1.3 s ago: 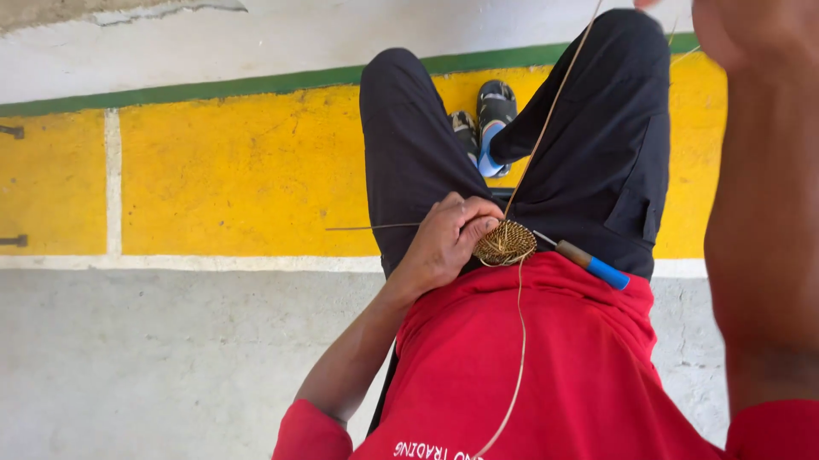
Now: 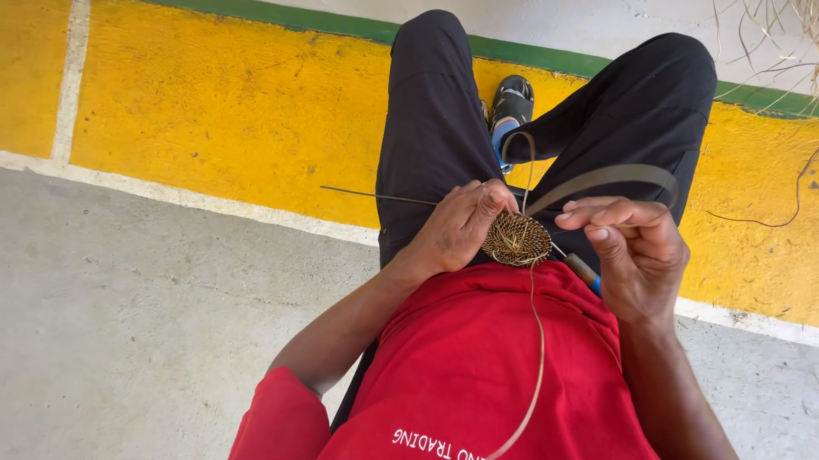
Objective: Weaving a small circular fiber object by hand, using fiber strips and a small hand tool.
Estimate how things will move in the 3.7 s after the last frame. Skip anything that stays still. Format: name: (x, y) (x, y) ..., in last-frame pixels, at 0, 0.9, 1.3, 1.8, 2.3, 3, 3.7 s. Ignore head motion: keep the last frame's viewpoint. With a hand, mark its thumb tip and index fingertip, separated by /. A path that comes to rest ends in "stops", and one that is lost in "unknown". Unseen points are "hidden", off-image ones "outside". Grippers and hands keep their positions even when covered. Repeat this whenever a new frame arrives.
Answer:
long tan fiber strip: (621, 172) (622, 171) (560, 342) (574, 233) (565, 380) (574, 342) (579, 205)
left hand: (497, 192)/(509, 209) (492, 190)/(512, 214) (493, 190)/(510, 215) (518, 219)/(518, 227) (500, 256)/(485, 236) (505, 245)/(505, 240) (508, 234)/(517, 228)
right hand: (589, 230)/(596, 225) (575, 214)/(582, 207) (532, 226)/(545, 216) (530, 244)/(542, 231) (526, 266)/(534, 250) (525, 228)/(510, 229) (686, 111)/(672, 129)

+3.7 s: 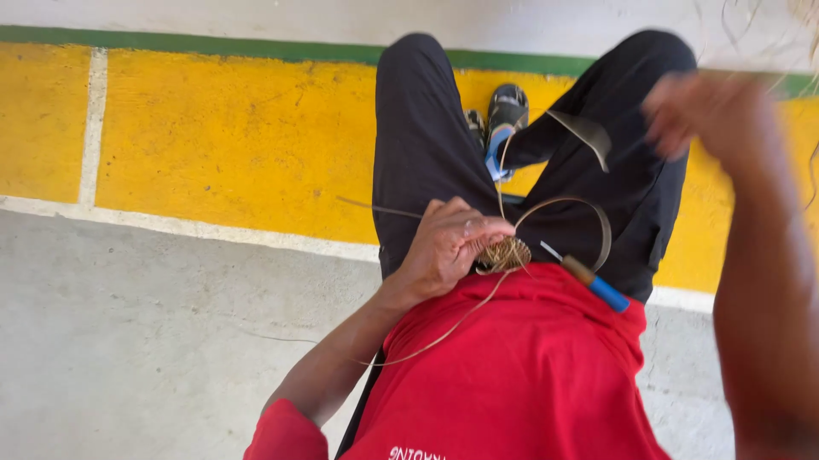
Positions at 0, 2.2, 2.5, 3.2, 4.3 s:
small round woven fiber disc: (504, 254) (521, 247) (511, 235) (511, 246) (498, 237)
long tan fiber strip: (576, 201) (584, 137) (579, 142) (570, 153) (538, 124)
left hand: (501, 238)/(509, 231) (521, 225)/(530, 215) (509, 211)/(516, 215) (522, 227)/(520, 222) (477, 183)/(517, 208)
right hand: (672, 96)/(660, 116) (697, 13)/(672, 25) unknown

